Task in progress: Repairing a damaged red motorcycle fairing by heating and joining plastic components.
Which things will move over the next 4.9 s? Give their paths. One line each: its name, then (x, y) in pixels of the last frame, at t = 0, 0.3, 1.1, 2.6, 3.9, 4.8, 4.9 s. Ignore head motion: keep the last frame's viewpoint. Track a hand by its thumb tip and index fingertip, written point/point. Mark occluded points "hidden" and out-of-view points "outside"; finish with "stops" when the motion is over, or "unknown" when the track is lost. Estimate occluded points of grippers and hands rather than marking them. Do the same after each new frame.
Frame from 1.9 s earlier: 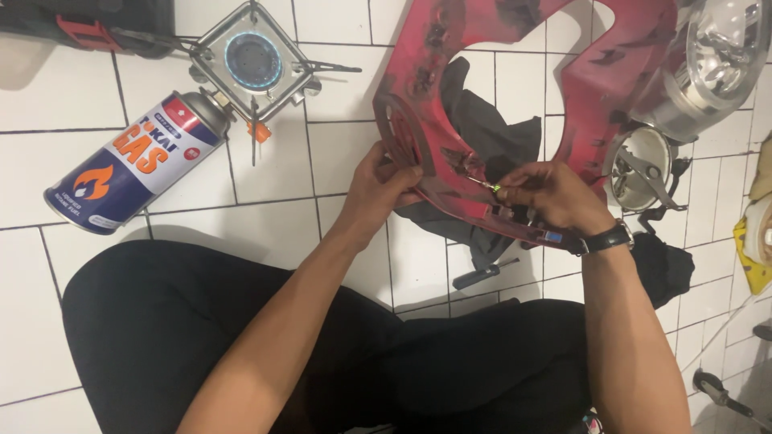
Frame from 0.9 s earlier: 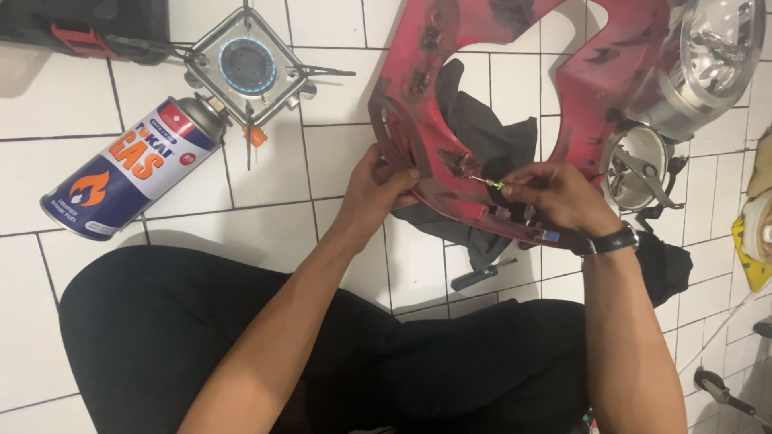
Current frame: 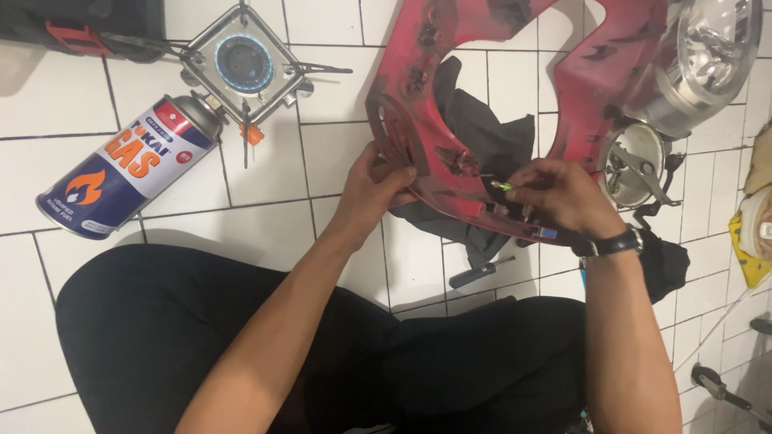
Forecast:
small green screwdriver: (505, 186) (537, 161) (533, 163) (732, 168) (517, 163) (630, 163) (680, 182)
thin metal bit: (486, 176) (489, 175) (496, 173) (624, 156) (464, 178) (550, 157) (550, 177)
left hand: (412, 169)/(403, 145) (411, 169)/(402, 141) (410, 168)/(402, 140) (404, 169)/(397, 142) (406, 171)/(399, 145) (401, 156)/(399, 143) (374, 141)/(399, 148)
right hand: (514, 197)/(512, 187) (540, 170)/(537, 162) (509, 180)/(509, 177) (616, 182)/(631, 181) (478, 181)/(483, 191) (561, 169)/(562, 169) (587, 175)/(588, 170)

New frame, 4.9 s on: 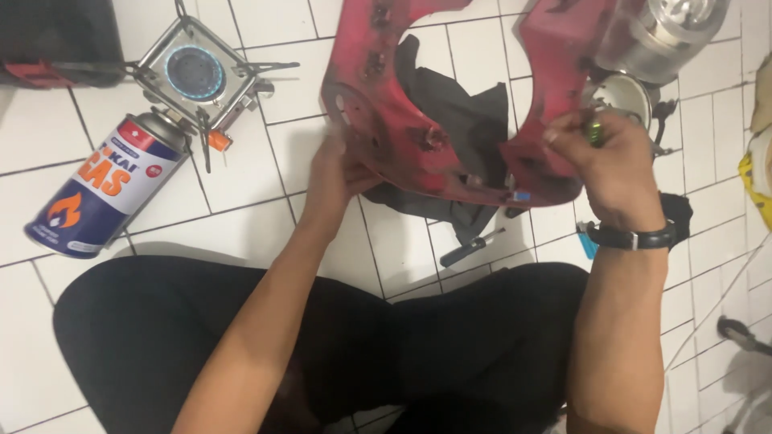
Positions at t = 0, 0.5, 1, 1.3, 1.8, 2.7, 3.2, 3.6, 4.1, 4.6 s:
red motorcycle fairing: (376, 80) (315, 35) stops
small green screwdriver: (595, 130) (699, 361) outside (599, 366) (580, 357) (707, 298) (594, 304) (591, 321) stops
black-handled screwdriver: (467, 250) (467, 250) (450, 270) (443, 276) (423, 251) (565, 196) (612, 252) (633, 373) (529, 363) (498, 344)
thin metal bit: (518, 141) (524, 219) (529, 276) (532, 304) (514, 309) (511, 300) stops
left hand: (336, 129)/(366, 133) (399, 257)/(395, 252) (436, 274)/(440, 259) (437, 284)/(435, 268) (408, 264)/(403, 242) (553, 221)/(545, 193) (604, 268)/(592, 243) (618, 380)/(617, 364) (531, 374)/(517, 361) (500, 353)/(488, 342)
right hand: (553, 134)/(554, 129) (621, 322)/(610, 314) (570, 394)/(563, 387) (547, 328)/(540, 321) (539, 333)/(544, 330) (631, 262)/(639, 245) (556, 295)/(564, 289) (645, 391)/(643, 384) (644, 390)/(644, 388) (627, 370)/(628, 362)

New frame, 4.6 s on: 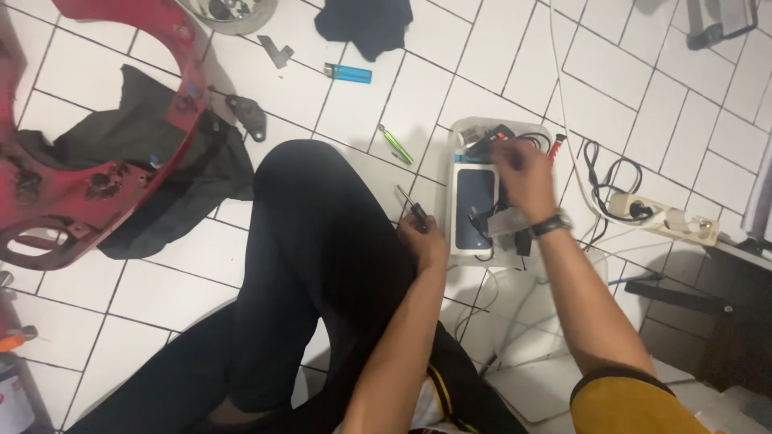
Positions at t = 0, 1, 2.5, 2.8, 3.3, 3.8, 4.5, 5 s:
black-handled screwdriver: (417, 212) (303, 239) outside (9, 323) (16, 324) outside outside outside
left hand: (429, 216)/(416, 215) (301, 298)/(294, 254) outside outside outside outside (80, 235)/(90, 224) (79, 238)/(107, 212)
right hand: (496, 155)/(495, 147) (355, 289)/(344, 265) outside (1, 338)/(20, 328) (21, 338)/(24, 319) outside outside outside

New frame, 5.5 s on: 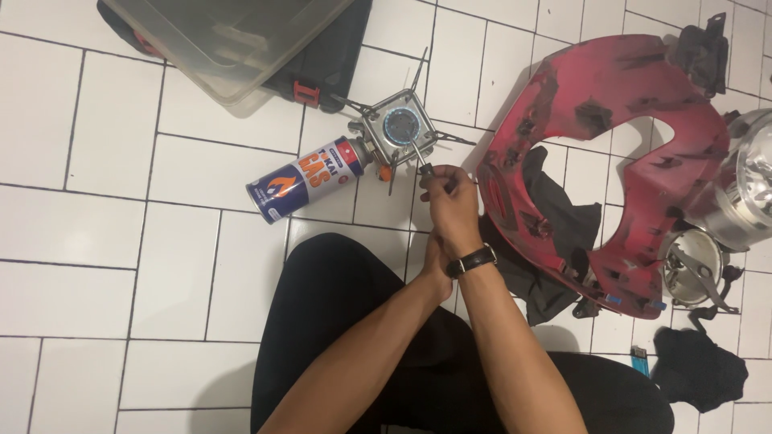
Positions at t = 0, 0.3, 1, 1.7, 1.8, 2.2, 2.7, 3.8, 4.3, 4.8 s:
black-handled screwdriver: (426, 169) (430, 169) (430, 171) (429, 168) (430, 169) (429, 167) (425, 164) (427, 164) (441, 165) (582, 244)
left hand: (444, 224)/(464, 229) (443, 219)/(466, 223) (445, 221)/(466, 223) (448, 219)/(466, 226) (449, 219)/(467, 226) (449, 218)/(468, 224) (442, 221)/(460, 226) (446, 222)/(466, 227) (466, 225)/(471, 218) (531, 237)/(511, 210)
right hand: (427, 180)/(432, 174) (437, 173)/(429, 175) (441, 173)/(423, 182) (438, 170)/(428, 179) (439, 170)/(428, 179) (437, 170)/(427, 177) (433, 168)/(424, 174) (426, 173)/(434, 170) (439, 179)/(449, 170) (587, 253)/(585, 239)

